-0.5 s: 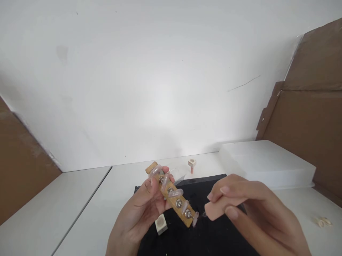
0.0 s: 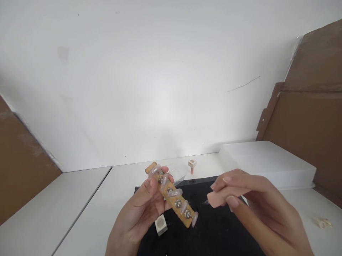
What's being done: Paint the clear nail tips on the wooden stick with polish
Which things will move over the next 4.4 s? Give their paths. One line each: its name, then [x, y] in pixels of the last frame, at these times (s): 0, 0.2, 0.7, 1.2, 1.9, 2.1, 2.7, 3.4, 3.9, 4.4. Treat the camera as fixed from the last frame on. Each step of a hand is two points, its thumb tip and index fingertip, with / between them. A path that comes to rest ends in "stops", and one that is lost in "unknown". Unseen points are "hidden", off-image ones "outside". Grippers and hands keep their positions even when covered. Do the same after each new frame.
pink polish brush cap: [226, 196] [221, 201] [221, 196] [219, 197] [219, 195] [219, 190] [222, 194] [218, 193] [220, 197] [219, 192]
left hand: [157, 172]/[162, 168] [158, 166]/[165, 166] [157, 167]/[163, 168] [160, 165]/[165, 166] [159, 165]/[166, 167] [158, 167]/[164, 169] [159, 174]/[164, 171] [161, 180]/[168, 173] [159, 182]/[165, 175] [160, 188]/[164, 182]
right hand: [227, 193]/[221, 185] [230, 204]/[222, 194] [224, 197]/[222, 190] [221, 199]/[219, 191] [222, 197]/[217, 191] [221, 188]/[214, 185] [224, 193]/[220, 186] [218, 196]/[212, 188] [222, 198]/[218, 189] [222, 192]/[214, 186]

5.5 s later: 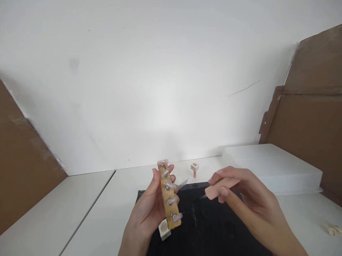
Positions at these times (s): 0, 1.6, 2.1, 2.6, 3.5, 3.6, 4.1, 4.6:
wooden stick with clear nail tips: [169, 194] [200, 253] outside stops
pink polish brush cap: [220, 188] [221, 235] hidden hidden [224, 248] [222, 251] [216, 251] [207, 248]
white square polish bottle: [165, 230] [165, 230] [165, 230] [166, 222] [176, 212] [175, 213] [179, 216] [181, 220]
left hand: [157, 165]/[169, 168] outside outside outside/[176, 255] [187, 231]/[192, 222] [186, 230]/[192, 221] [189, 230]/[194, 224] [190, 235]/[192, 230]
right hand: [222, 185]/[216, 177] [213, 226]/[207, 212] unknown

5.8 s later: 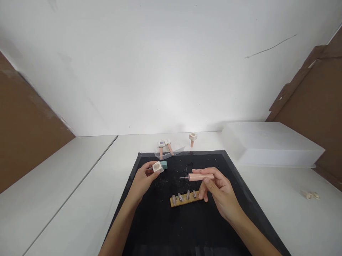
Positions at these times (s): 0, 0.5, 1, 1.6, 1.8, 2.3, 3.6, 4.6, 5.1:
wooden stick with clear nail tips: [187, 198] [187, 198] [187, 198] [187, 198] [187, 198] [187, 198] [184, 183] [175, 168] [178, 170]
pink polish brush cap: [199, 177] [198, 177] [198, 178] [198, 179] [198, 179] [198, 178] [215, 160] [209, 105] [216, 107]
white square polish bottle: [158, 168] hidden hidden [159, 172] [159, 172] [158, 171] [146, 171] stops
right hand: [204, 175]/[199, 175] [204, 178]/[200, 177] [203, 175]/[199, 176] [203, 176]/[197, 177] [203, 175]/[197, 176] [203, 174]/[198, 176] [217, 154]/[213, 149] [211, 85]/[217, 110] [215, 93]/[223, 111]

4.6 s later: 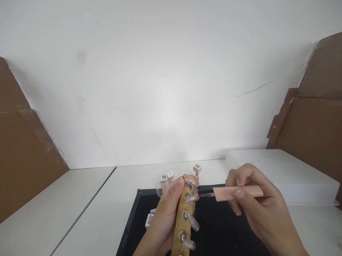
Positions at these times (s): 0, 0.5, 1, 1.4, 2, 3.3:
wooden stick with clear nail tips: [185, 220] [197, 221] [203, 221] [200, 220] [189, 219] [174, 217]
pink polish brush cap: [234, 193] [241, 194] [241, 193] [240, 192] [238, 189] [217, 187]
left hand: [183, 173]/[197, 179] [195, 178]/[202, 181] [201, 184]/[208, 185] [198, 181]/[205, 183] [189, 179]/[197, 179] [173, 172]/[191, 182]
right hand: [236, 183]/[239, 191] [238, 183]/[246, 195] [234, 182]/[244, 195] [229, 182]/[247, 196] [228, 183]/[243, 189] [219, 189]/[220, 206]

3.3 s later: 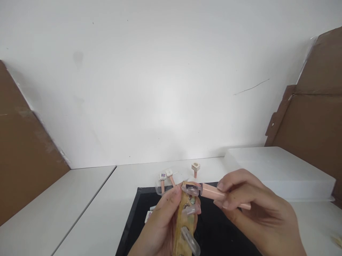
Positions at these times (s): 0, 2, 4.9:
wooden stick with clear nail tips: [185, 225] [196, 189] [206, 194]
pink polish brush cap: [222, 196] [241, 216] [245, 215]
left hand: [181, 182]/[197, 189] [189, 191]/[186, 182] [189, 194]/[190, 184]
right hand: [224, 197]/[225, 215] [232, 214]/[222, 205] [236, 212]/[226, 201]

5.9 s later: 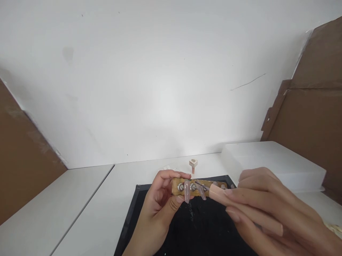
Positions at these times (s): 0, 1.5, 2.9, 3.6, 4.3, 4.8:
wooden stick with clear nail tips: [200, 188] [193, 228] [197, 225] stops
pink polish brush cap: hidden [236, 196] [228, 197] [228, 201] stops
left hand: [181, 188]/[183, 178] [187, 191]/[194, 183] [187, 186]/[193, 177] [184, 182]/[192, 176] stops

